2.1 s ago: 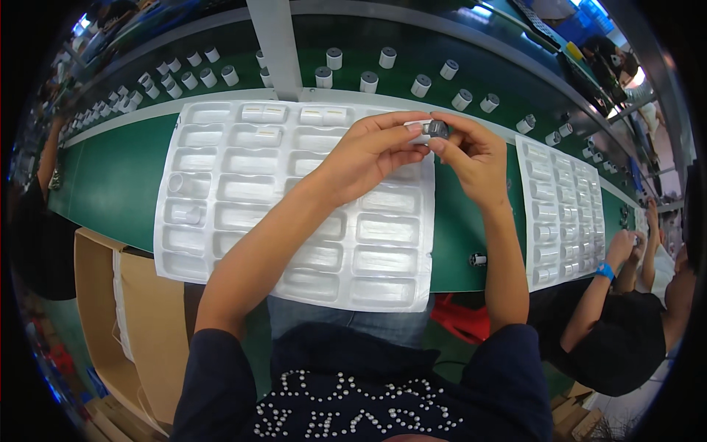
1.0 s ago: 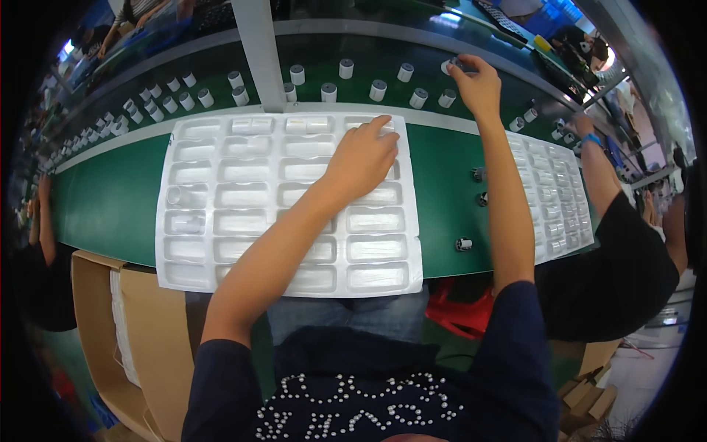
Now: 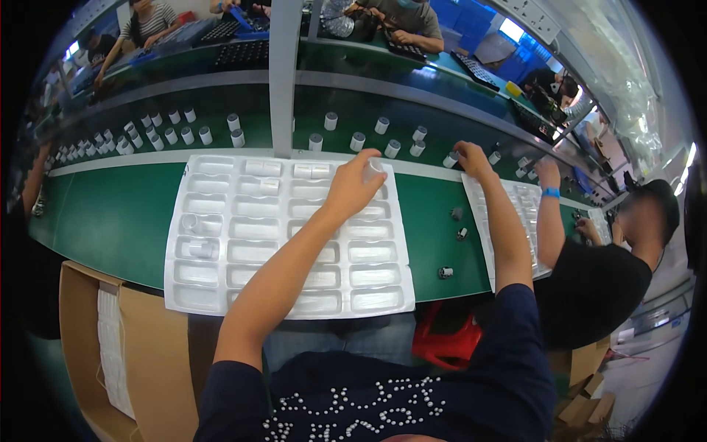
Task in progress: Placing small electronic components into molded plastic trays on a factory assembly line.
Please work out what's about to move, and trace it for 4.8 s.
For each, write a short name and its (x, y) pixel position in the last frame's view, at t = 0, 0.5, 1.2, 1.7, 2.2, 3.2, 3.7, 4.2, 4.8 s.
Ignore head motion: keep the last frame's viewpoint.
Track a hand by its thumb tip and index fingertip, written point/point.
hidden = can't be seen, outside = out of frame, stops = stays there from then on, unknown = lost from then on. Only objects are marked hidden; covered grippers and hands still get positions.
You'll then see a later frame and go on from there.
white cylindrical housing: (373, 170) (370, 172) (378, 170) (376, 175) (381, 170) (419, 130) stops
white cylindrical housing: (320, 171) (320, 171) (320, 171) (320, 171) (320, 171) (375, 178) (371, 180) (374, 174) (370, 158)
dark electronic insert: hidden (445, 133) (392, 169) (387, 176) (394, 175) hidden hidden hidden hidden
dark electronic insert: hidden hidden hidden hidden hidden hidden hidden (416, 124) (401, 151)
left hand: (385, 175)/(378, 158) (374, 159)/(382, 164) (372, 151)/(378, 170) (390, 171)/(389, 188) (379, 177)/(374, 171) (373, 186)/(375, 166) (372, 196)/(378, 181) (375, 188)/(378, 169) (369, 157)/(378, 146)
right hand: (460, 157)/(455, 148) (454, 135)/(447, 130) (397, 180)/(405, 150) (393, 191)/(397, 163) (394, 188)/(395, 168) (471, 126)/(485, 125) (475, 130)/(484, 127) (429, 117)/(419, 116) (408, 159)/(408, 139)

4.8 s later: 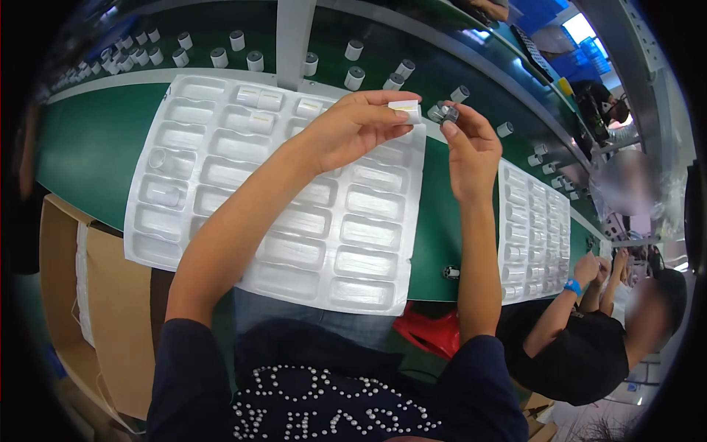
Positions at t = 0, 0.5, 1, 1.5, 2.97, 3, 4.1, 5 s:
white cylindrical housing: (404, 112) (410, 125) (413, 135) (497, 123) (483, 127) stops
white cylindrical housing: (309, 107) (309, 107) (309, 107) hidden (399, 126) (400, 124) (401, 155) (486, 126)
dark electronic insert: (444, 114) (422, 123) (401, 136) hidden hidden hidden hidden hidden
dark electronic insert: hidden hidden hidden hidden (441, 119) (438, 122) (416, 153) hidden
left hand: (403, 110)/(416, 100) (405, 120)/(419, 107) (415, 141)/(421, 112) (320, 115)/(326, 100) (401, 107)/(410, 101) (403, 112)/(410, 105) (430, 168)/(414, 170) (398, 175)/(399, 163)
right hand: (450, 125)/(456, 102) (423, 139)/(439, 112) (404, 154)/(412, 128) (495, 131)/(507, 122) (447, 133)/(449, 113) (445, 134)/(446, 114) (416, 170)/(429, 144) (476, 124)/(490, 112)

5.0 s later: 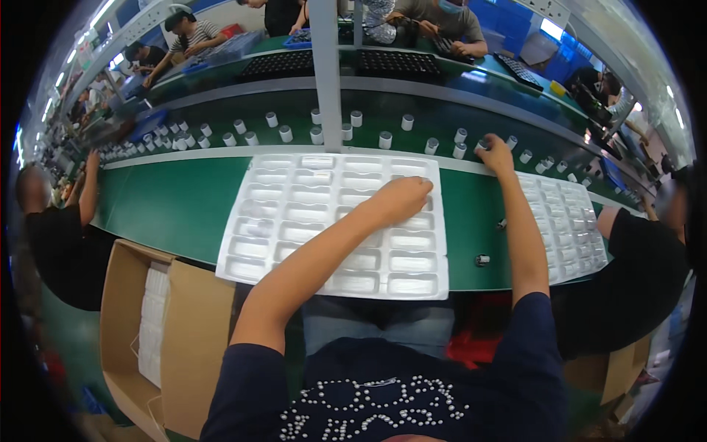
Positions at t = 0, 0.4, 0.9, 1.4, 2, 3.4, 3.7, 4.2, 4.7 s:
white cylindrical housing: (482, 147) (402, 136) stops
white cylindrical housing: (321, 177) (326, 174) (333, 170) (340, 166) (425, 179) (418, 176) stops
dark electronic insert: (502, 223) (499, 219) (477, 193) (451, 166) (440, 163) (433, 172) (433, 176) hidden hidden
left hand: (425, 201)/(424, 192) (318, 189)/(320, 172) (318, 187)/(317, 167) (349, 174)/(351, 161) (430, 168)/(437, 168) (427, 166)/(434, 167) (430, 173)/(436, 172) (431, 186)/(431, 170) (442, 179)/(432, 160)
right hand: (479, 150)/(488, 137) (495, 219)/(503, 204) (487, 175)/(480, 168) (457, 152)/(447, 146) (451, 161)/(447, 150) (438, 179)/(439, 167) (436, 184)/(437, 173) (431, 192)/(428, 176) (432, 187)/(431, 170)

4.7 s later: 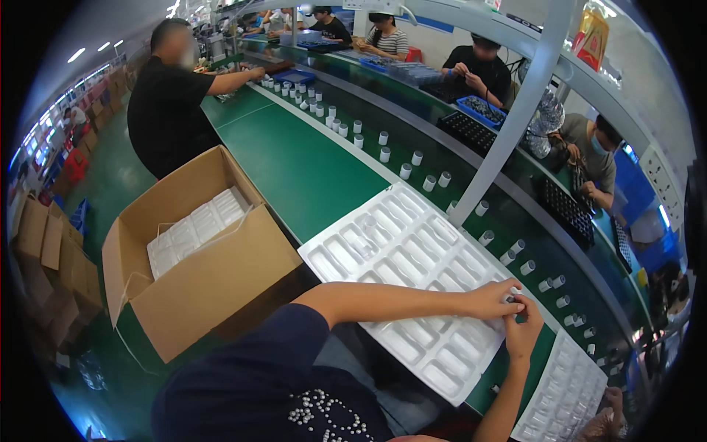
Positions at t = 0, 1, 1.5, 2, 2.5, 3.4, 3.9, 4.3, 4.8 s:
white cylindrical housing: (511, 295) (548, 292) (526, 274) stops
white cylindrical housing: (439, 224) hidden hidden hidden (512, 284) (508, 291) (515, 293) (513, 301) (514, 300)
dark electronic insert: (496, 389) (496, 389) (504, 388) (512, 387) (524, 297) (515, 299) (528, 299) stops
left hand: (518, 309)/(520, 287) (450, 242)/(452, 221) (438, 239)/(449, 220) (438, 231)/(446, 215) (509, 293)/(520, 282) (514, 284)/(516, 283) (517, 290)/(518, 288) (517, 295)/(517, 295) (518, 292)/(517, 295)
right hand: (506, 309)/(515, 296) (547, 287)/(558, 285) (504, 379)/(518, 363) (501, 378)/(515, 376) (531, 290)/(524, 289) (528, 302)/(522, 292) (534, 304)/(534, 291) (532, 304)/(532, 295) (519, 308)/(528, 295)

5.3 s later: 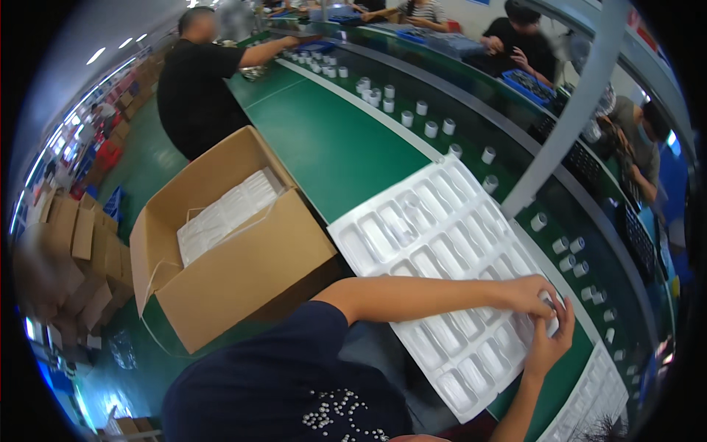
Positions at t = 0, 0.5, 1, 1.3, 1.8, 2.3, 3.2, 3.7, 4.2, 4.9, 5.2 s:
white cylindrical housing: (547, 302) (556, 299) (598, 302) (596, 301) (574, 254) stops
white cylindrical housing: hidden (499, 228) (499, 228) (499, 228) (490, 225) hidden hidden (560, 301) (561, 304) (566, 283) (561, 285)
left hand: (549, 314)/(553, 307) (546, 311)/(548, 309) (542, 313)/(544, 303) (530, 333)/(540, 322) (485, 235)/(487, 215) (412, 208)/(405, 192) (553, 326)/(553, 315) (566, 313)/(561, 308) (564, 318)/(558, 311) (572, 292)/(567, 294) (565, 277)/(566, 277)
right hand: (542, 313)/(566, 295) (535, 312)/(550, 297) (589, 299)/(597, 301) (585, 296)/(596, 300) (589, 279)/(598, 276) (494, 267)/(497, 260) (630, 303)/(638, 305) (625, 316)/(628, 314) (632, 285)/(632, 274) (594, 298)/(590, 286) (588, 297)/(582, 285)

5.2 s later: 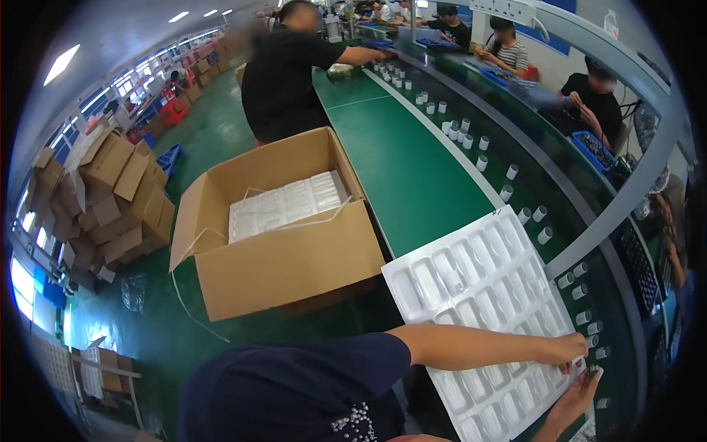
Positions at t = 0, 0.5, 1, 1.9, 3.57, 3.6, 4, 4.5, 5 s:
white cylindrical housing: (578, 362) (582, 351) (577, 348) (567, 356) (599, 386) (599, 384) (596, 381) (595, 377) (596, 374)
dark electronic insert: (591, 371) (585, 365) (584, 367) (578, 366) hidden hidden hidden hidden hidden
left hand: (585, 355)/(585, 356) (592, 340)/(590, 347) (588, 338)/(590, 343) (593, 345)/(575, 362) (561, 388)/(561, 382) stops
right hand: (597, 380)/(596, 368) (591, 375)/(591, 365) (588, 374)/(592, 366) (570, 375)/(589, 362) (602, 388)/(612, 390) (600, 386)/(610, 388) (594, 383)/(607, 384) (593, 382)/(605, 380) (593, 379)/(607, 376)

